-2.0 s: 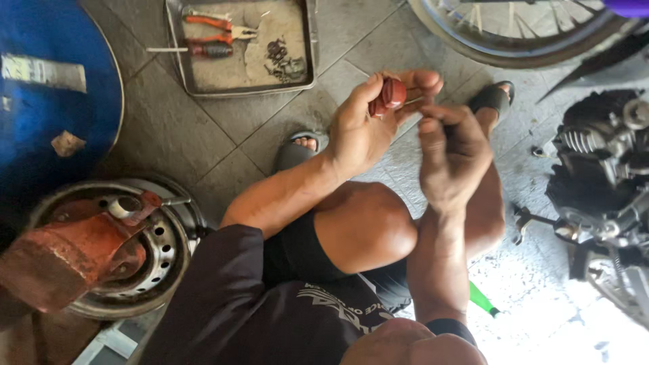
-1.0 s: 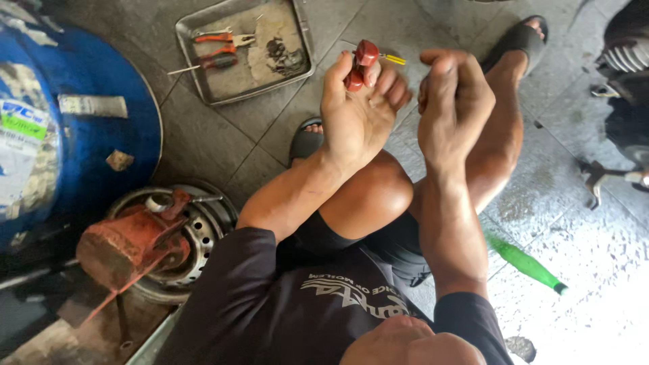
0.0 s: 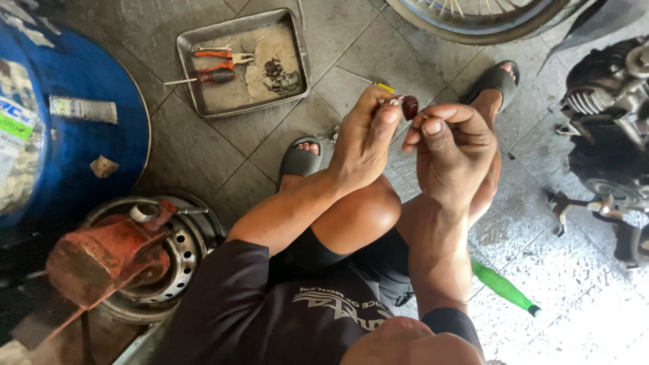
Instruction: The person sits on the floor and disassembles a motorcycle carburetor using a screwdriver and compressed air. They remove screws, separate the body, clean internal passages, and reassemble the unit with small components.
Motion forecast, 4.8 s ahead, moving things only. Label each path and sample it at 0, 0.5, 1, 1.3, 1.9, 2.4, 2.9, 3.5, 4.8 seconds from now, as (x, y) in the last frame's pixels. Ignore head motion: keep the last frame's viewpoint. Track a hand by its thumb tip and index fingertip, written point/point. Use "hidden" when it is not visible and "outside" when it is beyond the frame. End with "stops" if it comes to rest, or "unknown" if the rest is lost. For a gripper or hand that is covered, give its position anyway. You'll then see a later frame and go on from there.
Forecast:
dark red carburetor float: (402, 105) (402, 117) (412, 134) (412, 136) (412, 134) (412, 133) (412, 134) (407, 138) (449, 146)
left hand: (387, 111)/(395, 113) (388, 134)/(395, 131) (408, 156)/(408, 137) (410, 159)/(408, 139) (413, 162)/(408, 140) (410, 160)/(408, 137) (412, 159)/(409, 142) (393, 145)/(397, 137) (339, 156)/(335, 118)
right hand: (434, 125)/(434, 113) (423, 132)/(427, 120) (430, 138)/(433, 128) (426, 139)/(431, 130) (420, 137)/(426, 134) (416, 138)/(424, 136) (414, 139)/(425, 137) (429, 148)/(423, 123) (432, 171)/(461, 152)

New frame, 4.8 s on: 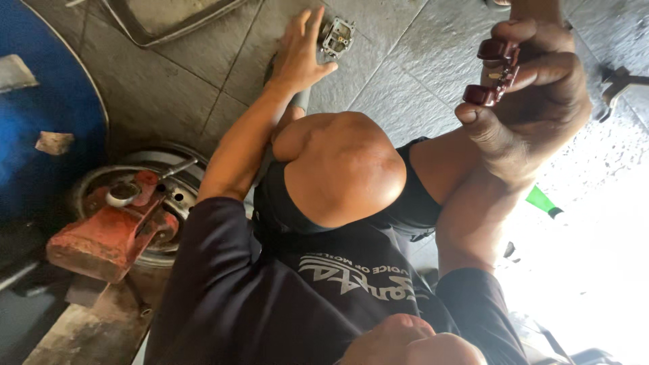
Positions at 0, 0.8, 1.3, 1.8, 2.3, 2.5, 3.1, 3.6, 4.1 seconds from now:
dark red carburetor float: (493, 73) (497, 71) (491, 64) (495, 52) (477, 60) (474, 76) (457, 75) (449, 82) (439, 86)
grey metal carburetor body: (338, 38) (338, 38) (332, 49) (342, 20) (355, 64) (376, 81) (393, 86) (392, 93) (390, 99)
left hand: (334, 60)/(320, 5) (340, 28)/(311, 25) (327, 69)/(352, 26) (383, 59)/outside (429, 92)/outside (440, 111)/(428, 0) (445, 116)/outside (438, 118)/(453, 9) (433, 120)/(449, 16)
right hand: (464, 116)/(509, 78) (475, 110)/(516, 74) (471, 102)/(511, 71) (460, 95)/(536, 42) (450, 105)/(511, 51) (444, 125)/(499, 66) (429, 128)/(465, 56) (430, 128)/(455, 61) (418, 146)/(444, 55)

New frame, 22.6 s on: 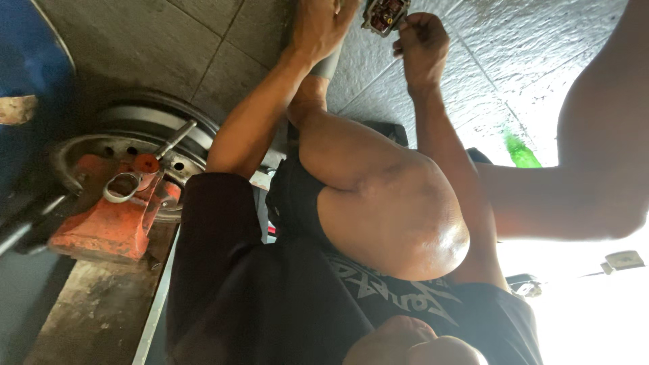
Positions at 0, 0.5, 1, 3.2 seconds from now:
left hand: outside/(351, 2) outside/(343, 5) outside/(337, 9) outside
right hand: (406, 23)/(407, 21) (411, 21)/(411, 17) (409, 16)/(406, 19) outside

